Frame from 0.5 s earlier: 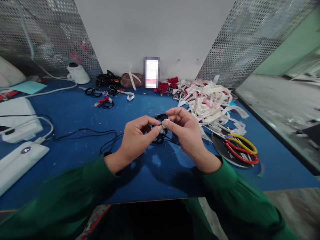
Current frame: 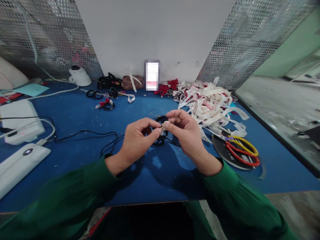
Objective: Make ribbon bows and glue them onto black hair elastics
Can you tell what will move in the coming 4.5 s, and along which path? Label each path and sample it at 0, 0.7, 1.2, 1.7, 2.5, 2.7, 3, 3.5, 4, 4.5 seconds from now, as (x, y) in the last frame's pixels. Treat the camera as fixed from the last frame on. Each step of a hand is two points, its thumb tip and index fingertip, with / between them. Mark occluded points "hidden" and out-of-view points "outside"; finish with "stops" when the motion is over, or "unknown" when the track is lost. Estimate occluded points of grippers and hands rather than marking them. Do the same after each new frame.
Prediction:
right hand: (163, 123)/(168, 117) (162, 123)/(168, 117) (162, 124)/(167, 117) (163, 123)/(169, 117) (175, 112)/(167, 118) (174, 112)/(167, 118) (173, 112)/(166, 118) (168, 117)/(167, 118) (165, 122)/(167, 117) (163, 124)/(168, 117)

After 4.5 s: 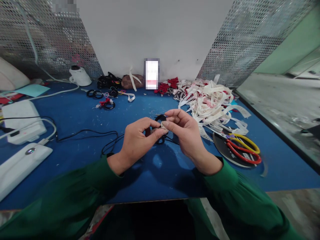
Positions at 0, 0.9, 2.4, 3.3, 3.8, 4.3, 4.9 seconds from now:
cream ribbon bow on black hair elastic: (163, 125) (160, 126) (165, 124) (157, 116) (158, 122) (159, 122) (162, 127)
left hand: (165, 129)/(161, 131) (142, 107)/(140, 127) (165, 128)/(162, 127) (160, 119)/(157, 122) (160, 118)/(158, 126) (163, 123)/(157, 128) (164, 128)/(161, 132)
right hand: (163, 122)/(167, 116) (164, 121)/(169, 115) (165, 121)/(171, 114) (169, 114)/(168, 117) (162, 122)/(164, 124) (163, 121)/(163, 126) (160, 122)/(165, 127)

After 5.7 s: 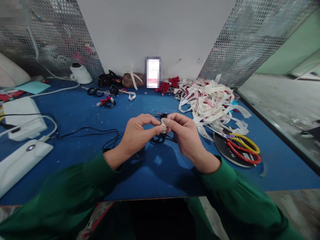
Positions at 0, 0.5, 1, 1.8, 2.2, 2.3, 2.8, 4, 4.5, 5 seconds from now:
cream ribbon bow on black hair elastic: (163, 124) (162, 126) (146, 103) (106, 110) stops
black hair elastic: hidden hidden hidden hidden (163, 129) (163, 129) (162, 127) (152, 113) stops
blue hot glue gun: (168, 117) (168, 117) (168, 117) (168, 117) (174, 120) (173, 120) (174, 118) (181, 117) (180, 121) (180, 123)
left hand: (165, 126)/(162, 129) (160, 121)/(160, 125) (145, 110)/(142, 110) (133, 110)/(133, 110) (155, 122)/(149, 131) (159, 124)/(152, 131) (159, 127)/(156, 128) (157, 119)/(158, 117) stops
right hand: (163, 120)/(166, 124) (164, 119)/(167, 124) (171, 113)/(168, 116) (184, 104)/(182, 107) (174, 122)/(182, 126) (171, 123)/(180, 128) (171, 122)/(177, 123) (178, 127)/(171, 131) (174, 131)/(170, 134) (174, 133)/(173, 137)

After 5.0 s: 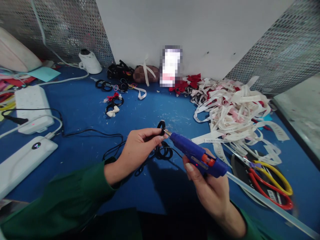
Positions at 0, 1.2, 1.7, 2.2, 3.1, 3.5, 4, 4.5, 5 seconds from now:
blue hot glue gun: (198, 155) (199, 156) (201, 157) (201, 156) (202, 157) (204, 157) (214, 150) (183, 138) (181, 142)
left hand: (166, 136)/(169, 132) (165, 137)/(169, 130) (165, 137)/(169, 132) (166, 137)/(169, 132) (169, 139)/(166, 129) (168, 137)/(164, 125) (167, 135)/(163, 126) (163, 131)/(161, 122) (162, 132)/(161, 123)
right hand: (187, 160)/(185, 162) (187, 166)/(186, 152) (187, 165)/(186, 155) (188, 164)/(187, 161) (188, 163)/(186, 159) (191, 163)/(188, 158) (203, 158)/(193, 156) (186, 140)/(181, 145) (205, 96)/(202, 99)

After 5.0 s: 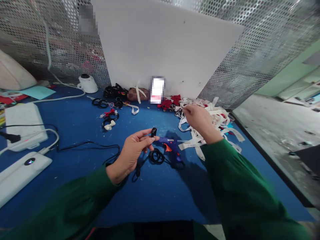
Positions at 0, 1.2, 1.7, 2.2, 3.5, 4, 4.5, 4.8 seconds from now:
black hair elastic: (154, 132) (154, 133) (156, 138) (155, 135) (164, 140) (166, 142) stops
red ribbon bow: hidden (176, 130) (163, 147) (162, 146) (164, 148) (166, 151) stops
left hand: (156, 138)/(154, 131) (158, 139)/(157, 133) (161, 144)/(158, 138) (159, 141)/(158, 135) (164, 146)/(166, 142) (165, 150)/(166, 145) (163, 152)/(167, 147) (162, 148)/(166, 148)
right hand: (184, 111)/(183, 113) (177, 125)/(179, 119) (163, 141)/(167, 133) (167, 143)/(166, 130) (171, 146)/(168, 146) (172, 147)/(169, 139) stops

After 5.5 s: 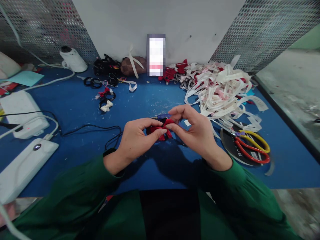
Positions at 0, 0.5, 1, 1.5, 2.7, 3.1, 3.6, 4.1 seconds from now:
red ribbon bow: (164, 129) (161, 121) (162, 122) (166, 128) (164, 132) (164, 130) stops
left hand: (166, 129)/(166, 127) (162, 122)/(160, 122) (161, 123)/(160, 121) (163, 129)/(163, 129) (162, 128)/(162, 133) (164, 129)/(163, 131) (163, 130)/(162, 134) (162, 130)/(161, 135)
right hand: (169, 124)/(170, 116) (179, 109)/(178, 106) (173, 118)/(165, 127) (163, 127)/(164, 124) (164, 126)/(165, 126) (165, 125)/(166, 125) (164, 127)/(165, 125) (163, 128)/(165, 125)

